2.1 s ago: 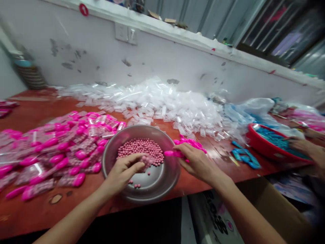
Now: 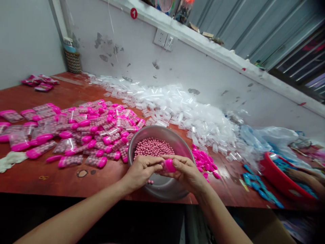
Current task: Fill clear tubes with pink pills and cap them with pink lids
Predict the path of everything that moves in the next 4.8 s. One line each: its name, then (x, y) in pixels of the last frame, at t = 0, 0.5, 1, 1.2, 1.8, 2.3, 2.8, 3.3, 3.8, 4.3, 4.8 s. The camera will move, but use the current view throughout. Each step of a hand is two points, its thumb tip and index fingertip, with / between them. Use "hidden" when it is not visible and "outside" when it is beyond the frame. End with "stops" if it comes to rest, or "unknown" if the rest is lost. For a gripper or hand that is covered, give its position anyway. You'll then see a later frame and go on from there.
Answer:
clear plastic tube: (162, 166) (154, 154) (137, 126) (137, 126) hidden hidden hidden hidden hidden hidden hidden
pink flip lid: (170, 165) (160, 149) (142, 126) (142, 126) hidden hidden hidden hidden hidden hidden hidden
clear plastic tube: hidden hidden hidden hidden (186, 159) (170, 151) (160, 150) (156, 167) (150, 153) (169, 152) (163, 151)
clear plastic tube: hidden hidden hidden hidden (175, 162) (157, 149) (152, 148) (140, 142) (137, 137) (154, 169) (163, 181)
left hand: (164, 166)/(170, 162) (158, 149)/(156, 142) (133, 131)/(134, 123) (131, 129)/(131, 120) (178, 164)/(178, 157) (172, 157)/(165, 153) (159, 155)/(154, 154) (139, 141)/(141, 149) (137, 136)/(139, 130) (162, 154)/(165, 144) (167, 153)/(166, 150)
right hand: (174, 161)/(165, 156) (179, 147)/(169, 143) (195, 140)/(199, 140) (196, 140)/(198, 139) (190, 161)/(188, 153) (174, 155)/(174, 149) (163, 161)/(164, 153) (157, 173)/(162, 169) (145, 158)/(147, 154) (168, 158)/(166, 150) (169, 154)/(167, 157)

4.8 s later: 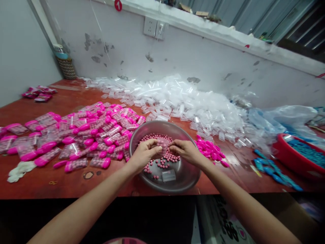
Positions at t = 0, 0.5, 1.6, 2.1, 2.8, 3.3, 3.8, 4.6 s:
clear plastic tube: (162, 146) (162, 149) (168, 154) (168, 154) (161, 158) (163, 164) (165, 161) (158, 148)
pink flip lid: hidden hidden hidden (215, 150) (166, 153) (168, 161) (171, 162) (162, 141)
left hand: (166, 148)/(165, 144) (162, 153)/(167, 145) (169, 155)/(166, 150) (169, 155)/(170, 152) (164, 159)/(167, 164) (168, 166)/(168, 173) (167, 163)/(168, 170) (164, 147)/(165, 148)
right hand: (169, 148)/(169, 151) (166, 158)/(164, 157) (214, 155)/(215, 155) (216, 151)/(211, 146) (172, 161)/(168, 156) (174, 169)/(166, 158) (173, 165)/(161, 148) (159, 156)/(163, 135)

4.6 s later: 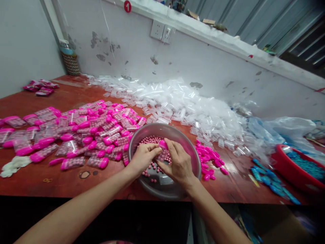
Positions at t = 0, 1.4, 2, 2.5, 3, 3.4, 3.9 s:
clear plastic tube: (166, 180) (162, 148) (166, 149) (169, 174) (160, 164) (152, 157) (152, 157)
left hand: (165, 150)/(166, 151) (155, 152)/(156, 146) (160, 149)/(162, 148) (148, 150)/(151, 147) (143, 147)/(147, 145) stops
right hand: (159, 159)/(165, 138) (167, 155)/(170, 143) (162, 155)/(164, 139) (168, 176)/(168, 172) (145, 159)/(145, 155) (149, 155)/(146, 154) (148, 164)/(144, 160)

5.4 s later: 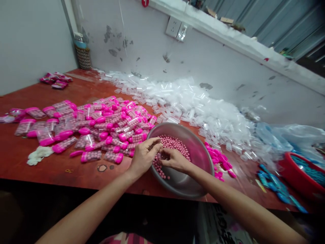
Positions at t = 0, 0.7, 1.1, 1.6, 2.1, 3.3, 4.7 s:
clear plastic tube: (165, 155) (187, 155) (187, 160) (189, 159) (187, 157) (182, 160) (181, 162)
left hand: (160, 145)/(162, 139) (188, 159)/(188, 157) (190, 162)/(188, 160) (191, 159)/(191, 154) (187, 156)/(186, 152) (191, 160)/(192, 155) (186, 159)/(190, 159)
right hand: (160, 161)/(159, 158) (193, 161)/(188, 148) (193, 163)/(190, 160) (204, 153)/(193, 144) (235, 172)/(230, 169) (197, 157)/(195, 148) (193, 165)/(187, 155)

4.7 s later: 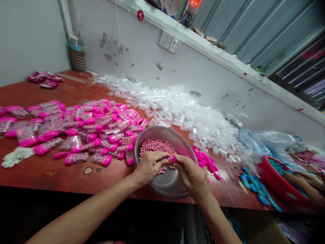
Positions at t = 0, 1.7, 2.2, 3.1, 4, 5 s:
clear plastic tube: hidden hidden hidden (180, 138) (169, 144) (154, 154)
clear plastic tube: hidden hidden hidden (173, 142) (162, 147) (151, 138)
left hand: (171, 159)/(175, 158) (135, 125)/(134, 116) (144, 152)/(148, 141) (178, 143)/(179, 142) (166, 144)/(164, 143) (153, 138)/(151, 137)
right hand: (177, 164)/(172, 155) (195, 148)/(192, 146) (171, 127)/(170, 125) (183, 139)/(179, 132) unknown

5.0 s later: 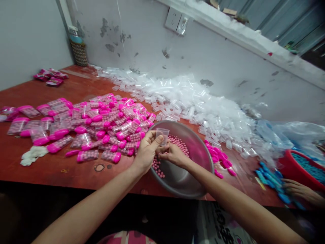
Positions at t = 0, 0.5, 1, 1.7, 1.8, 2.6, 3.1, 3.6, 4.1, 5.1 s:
clear plastic tube: (164, 151) (190, 150) (189, 155) (188, 153) (190, 155) (186, 159) (181, 157) (183, 161) (186, 166) hidden
clear plastic tube: (162, 136) hidden hidden hidden hidden hidden hidden hidden hidden (167, 152)
pink flip lid: hidden hidden hidden (232, 164) (229, 161) (195, 165) (189, 156) (191, 164) (199, 166) hidden
left hand: (165, 136)/(162, 135) (178, 145)/(176, 134) (193, 157)/(192, 151) (193, 155)/(185, 147) (195, 156)/(185, 147) (193, 156)/(191, 155) (185, 160)/(190, 157) (187, 162)/(192, 160) (192, 163)/(195, 159) (149, 115)/(145, 104)
right hand: (159, 156)/(156, 148) (191, 155)/(190, 141) (195, 159)/(191, 152) (235, 166)/(232, 164) (230, 165)/(228, 163) (197, 158)/(191, 151) (194, 158)/(189, 149) (193, 167)/(188, 158) (212, 161)/(199, 155) (174, 151)/(172, 147)

